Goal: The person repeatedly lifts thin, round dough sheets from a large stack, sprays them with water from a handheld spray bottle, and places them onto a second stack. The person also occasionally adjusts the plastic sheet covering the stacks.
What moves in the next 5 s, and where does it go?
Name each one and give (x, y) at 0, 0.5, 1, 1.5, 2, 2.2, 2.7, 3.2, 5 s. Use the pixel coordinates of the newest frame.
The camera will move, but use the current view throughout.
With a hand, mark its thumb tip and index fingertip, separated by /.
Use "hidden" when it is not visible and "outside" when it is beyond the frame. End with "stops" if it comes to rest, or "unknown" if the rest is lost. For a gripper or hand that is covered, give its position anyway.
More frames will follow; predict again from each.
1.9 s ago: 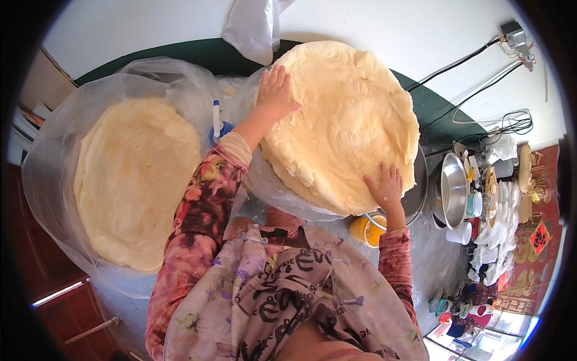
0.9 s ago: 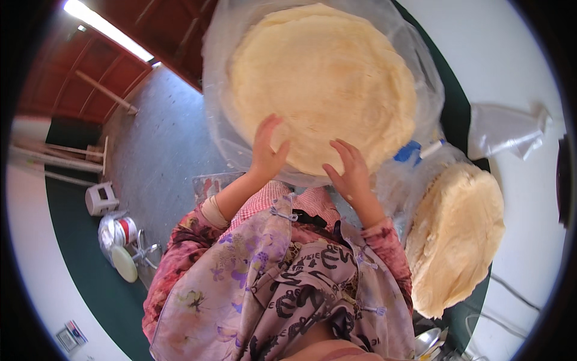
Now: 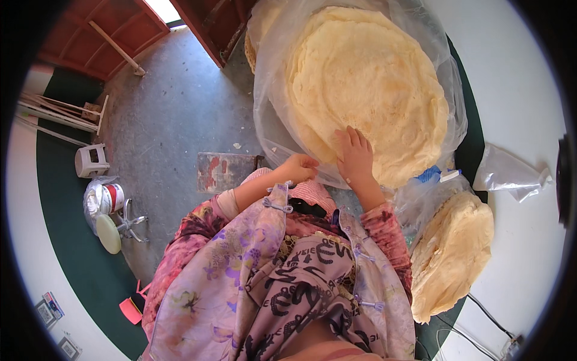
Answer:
round pale dough sheets: (368, 95) (372, 83) (374, 90) (375, 92) (374, 97) (377, 103) (385, 112) (458, 142) (517, 313)
large translucent plastic cover: (359, 95) (368, 85) stops
left hand: (314, 166)/(317, 161) (321, 145)/(323, 155) (333, 164)/(329, 160) (332, 158)/(337, 157) (324, 61)/(309, 40) (324, 65)/(320, 52) (360, 81)/(365, 75) (429, 187)/(443, 178) unknown
right hand: (340, 149)/(340, 131) (362, 131)/(368, 113) (356, 143)/(361, 127) (321, 121)/(330, 103) (346, 119)/(348, 106) (371, 99)/(372, 86) (413, 65)/(413, 32) (480, 94)/(472, 59) unknown

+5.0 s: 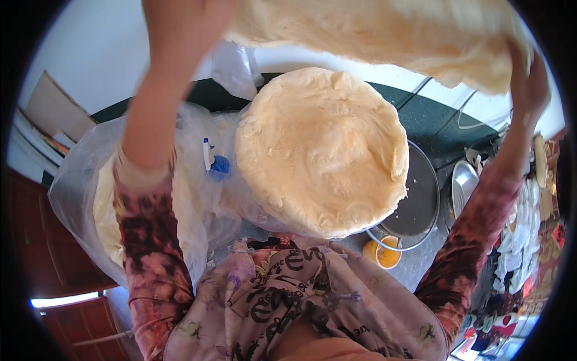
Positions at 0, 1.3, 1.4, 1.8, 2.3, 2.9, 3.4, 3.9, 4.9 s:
round pale dough sheets: (370, 32) (319, 151) (319, 149) (314, 150) (315, 150) (309, 150) (312, 142) stops
left hand: outside (303, 146)/(302, 121) (291, 146)/(283, 121) (286, 162)/(268, 136) (277, 99)/(259, 83) (301, 118)/(302, 114) (292, 117)/(290, 91) (287, 131)/(279, 102) (290, 236)/(311, 215)

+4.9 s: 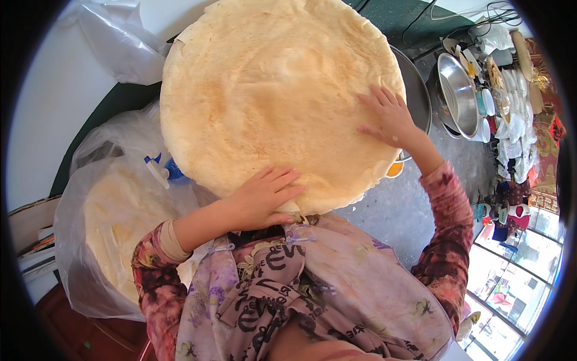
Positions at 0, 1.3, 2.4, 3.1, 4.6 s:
round pale dough sheets: (122, 226) (122, 226) (146, 234) (134, 253) (138, 256)
large translucent plastic cover: (117, 221) (117, 221) (117, 221) (132, 248) (137, 242)
left hand: (288, 221)/(302, 185) (152, 240)/(138, 236) (120, 257)/(107, 256) (92, 266)/(90, 256) (152, 287)/(143, 290)
right hand: (358, 124)/(361, 94) (218, 237)/(175, 228) (141, 228)/(127, 215) (97, 173)/(93, 150) (194, 287)/(173, 283)

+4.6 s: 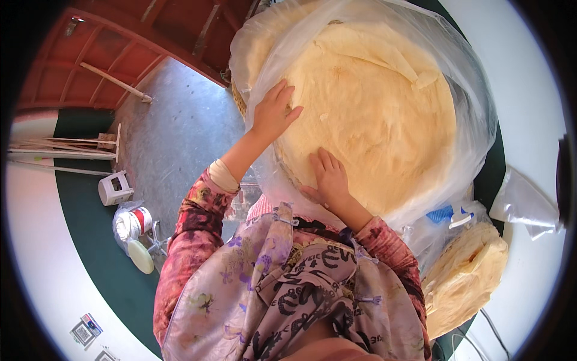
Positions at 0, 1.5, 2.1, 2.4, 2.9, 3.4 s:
round pale dough sheets: (365, 117) (368, 103) (409, 100) (433, 98) (442, 104) (415, 103)
left hand: (300, 109)/(292, 88) (320, 174)/(327, 171) (357, 153)/(361, 135) (392, 131)/(392, 111) (391, 132)/(400, 108) (383, 125)/(412, 122)
right hand: (305, 185)/(312, 153) (368, 155)/(367, 150) (434, 129)/(437, 116) (458, 118)/(463, 110) (470, 123)/(472, 110) (407, 167)/(419, 138)

